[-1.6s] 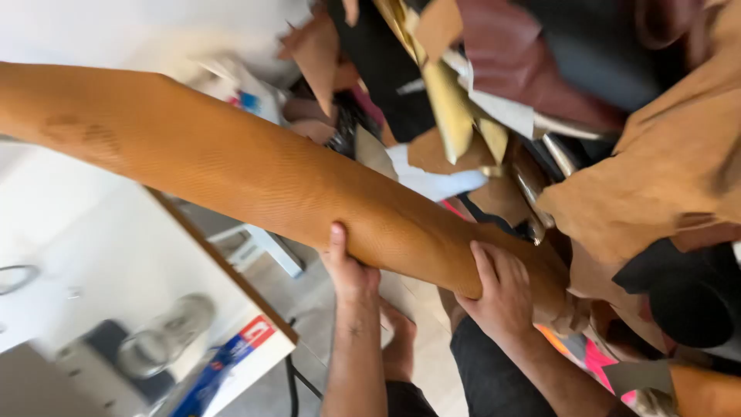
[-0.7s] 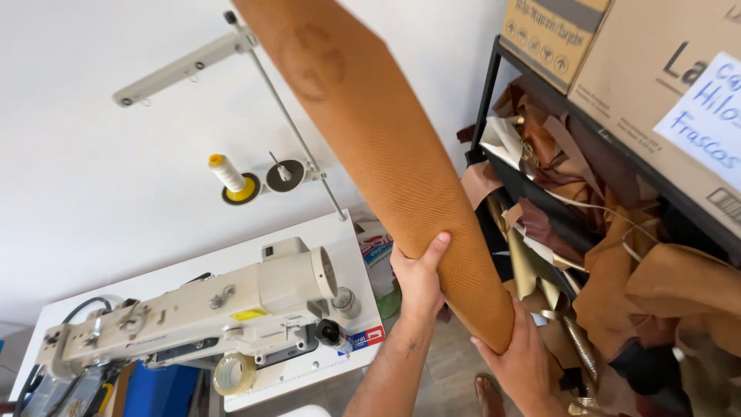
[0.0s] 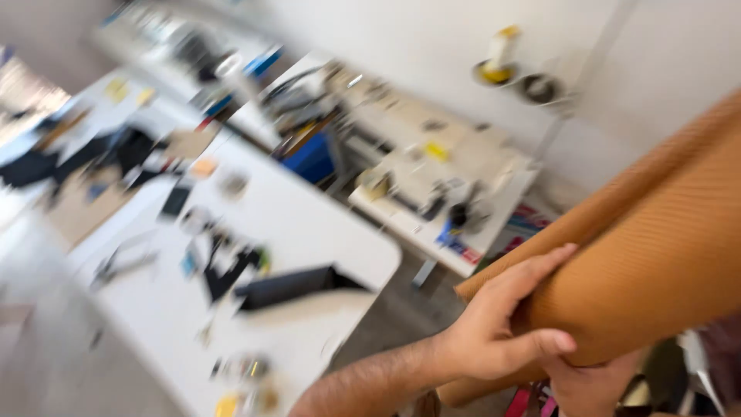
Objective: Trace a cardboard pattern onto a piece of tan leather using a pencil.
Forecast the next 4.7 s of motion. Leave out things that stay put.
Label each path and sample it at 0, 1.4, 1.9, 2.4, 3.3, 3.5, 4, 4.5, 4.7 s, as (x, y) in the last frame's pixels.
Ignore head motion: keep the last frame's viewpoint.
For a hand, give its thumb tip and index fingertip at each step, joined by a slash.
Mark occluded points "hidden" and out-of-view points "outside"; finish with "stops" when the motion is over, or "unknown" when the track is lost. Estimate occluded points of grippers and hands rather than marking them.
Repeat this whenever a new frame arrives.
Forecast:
tan leather hide: (625, 272) outside outside outside outside outside outside outside outside
right hand: (537, 338)/(601, 289) outside outside outside outside outside outside outside outside

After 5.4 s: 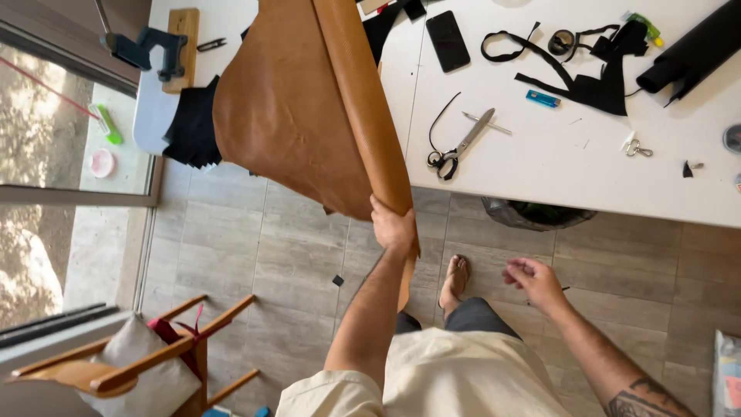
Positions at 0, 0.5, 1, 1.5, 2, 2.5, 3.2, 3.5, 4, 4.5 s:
tan leather hide: (324, 93) (367, 104) (317, 82) (327, 87) (335, 77) (356, 63) (410, 54) (415, 62) (409, 81) (372, 88)
black smartphone: (447, 41) (447, 41) (447, 41) (447, 41) (447, 41) (476, 75) (600, 222) (624, 204) (584, 98) (490, 135)
left hand: (414, 207)/(372, 191) (346, 234)/(334, 237) (291, 177)/(277, 184) (225, 128)/(223, 132) (292, 146)/(262, 127) (421, 160)/(389, 139) (510, 109)/(487, 87) (488, 127)/(485, 119) (388, 230)/(377, 223) (280, 180)/(263, 183)
right hand: (508, 263)/(505, 259) (468, 202)/(491, 172) (402, 183)/(428, 135) (406, 159)/(422, 142) (445, 107)/(468, 90) (470, 98)/(499, 69) (580, 227)/(605, 216) (602, 214)/(632, 194) (566, 128)/(580, 101) (474, 153)/(496, 135)

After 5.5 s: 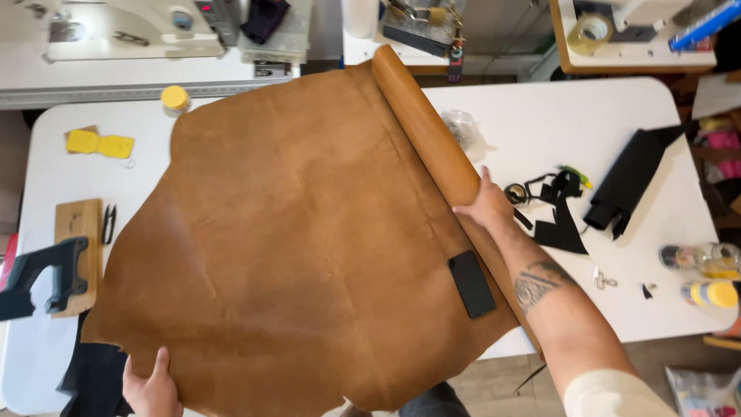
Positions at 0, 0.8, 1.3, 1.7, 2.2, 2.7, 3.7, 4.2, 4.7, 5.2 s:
tan leather hide: (313, 237) (372, 210) (344, 207) (278, 256) (302, 242) (331, 226) (357, 221) (366, 221) (362, 201) (381, 190)
long black leather scrap: hidden hidden (157, 301) (157, 301) (157, 301) (157, 301) (157, 301) (157, 301) (147, 240) (182, 211)
left hand: (163, 349)/(144, 340) (187, 289)/(176, 286) (221, 345)/(214, 330) (224, 369)/(204, 342) (192, 348)/(191, 331) (253, 412)/(260, 403) (271, 407)/(266, 393) (216, 358)/(190, 331) (209, 307)/(199, 282) (167, 266)/(164, 258)
right hand: (455, 211)/(488, 170) (499, 206)/(527, 179) (442, 230)/(452, 212) outside/(219, 397) (275, 337)/(281, 322) (311, 299)/(306, 291) (392, 267)/(393, 259) (421, 270)/(427, 260) (429, 268)/(435, 262) (398, 272)/(406, 274)

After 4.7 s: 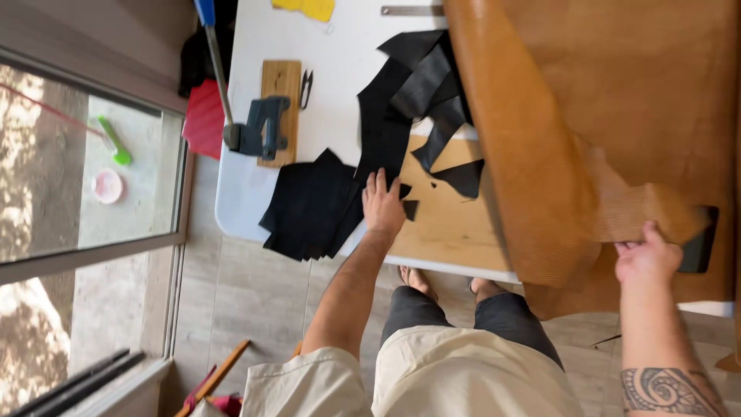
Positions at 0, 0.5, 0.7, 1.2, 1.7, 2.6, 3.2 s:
tan leather hide: (591, 127) (670, 121) (695, 113) (718, 85) (579, 71) (523, 115) (515, 110)
long black leather scrap: (383, 125) (425, 101) (448, 112) (414, 126) stops
small brown cardboard pattern: hidden outside outside outside outside (319, 13) (317, 33)
yellow pattern piece: (304, 7) (304, 7) (304, 7) (304, 7) (304, 7) (315, 22) (363, 2)
left hand: (403, 203)/(397, 177) (388, 155)/(384, 147) (426, 174)/(420, 157) (406, 246)/(397, 231) (347, 60)/(336, 34) (284, 36)/(277, 25) (309, 37)/(307, 28)
right hand: (653, 220)/(655, 214) (648, 217)/(647, 222) (652, 217)/(651, 214) (678, 185)/(656, 175) (554, 184)/(551, 173) (520, 226)/(517, 224) (524, 224)/(531, 241)

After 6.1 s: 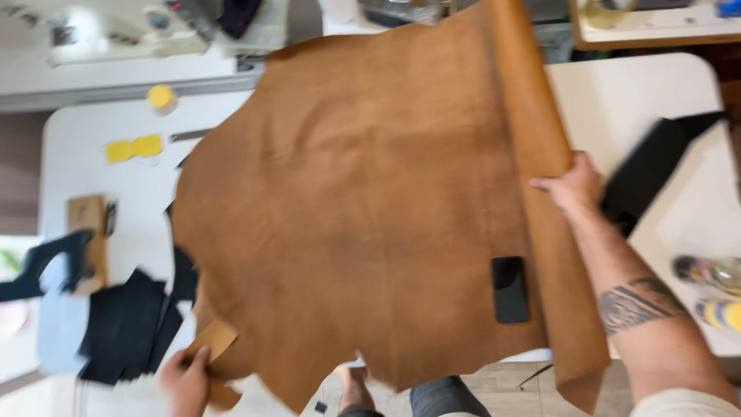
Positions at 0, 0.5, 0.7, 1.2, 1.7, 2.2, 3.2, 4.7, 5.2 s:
tan leather hide: (382, 208) (387, 204) (364, 215) (286, 250) (250, 269) (280, 268) (263, 286) (279, 268) (294, 278)
long black leather scrap: (183, 272) (183, 272) (183, 272) (183, 272) (183, 272) (183, 272) (183, 272) (206, 255) (233, 265)
small brown cardboard pattern: (213, 341) (245, 302) (224, 307) (192, 328) (299, 304) (256, 323) (239, 327) (231, 353) (240, 334)
left hand: (207, 348)/(201, 351) (239, 306)/(234, 310) (219, 311)/(219, 309) (187, 342)/(186, 339) (220, 354)/(191, 351) (225, 349)/(218, 339) (234, 342)/(208, 349) (216, 283)/(195, 274) (192, 333)/(177, 324)

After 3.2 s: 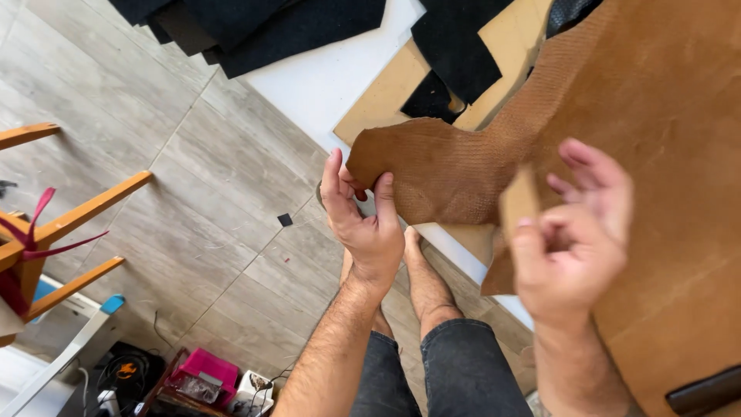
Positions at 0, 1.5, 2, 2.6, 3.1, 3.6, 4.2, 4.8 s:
tan leather hide: (648, 174) outside (728, 225) (684, 216) (722, 199) (722, 199) (722, 199) outside
long black leather scrap: (457, 41) outside (472, 20) stops
small brown cardboard pattern: (520, 208) (528, 280) (525, 231) (473, 208) (417, 176) (443, 171) (495, 195) hidden
left hand: (385, 178)/(338, 151) (512, 40)/outside (441, 130)/(424, 62) (383, 149)/(376, 129) (379, 153)/(370, 132) (461, 235)/(431, 189) (483, 233)/(496, 207) outside
right hand: (532, 214)/(539, 228) (574, 268)/(570, 280) (559, 221)/(564, 236) (513, 183)/(502, 194) (430, 155)/(427, 149) (654, 217)/(656, 218) (502, 362)/(509, 339) (685, 334)/(698, 317)

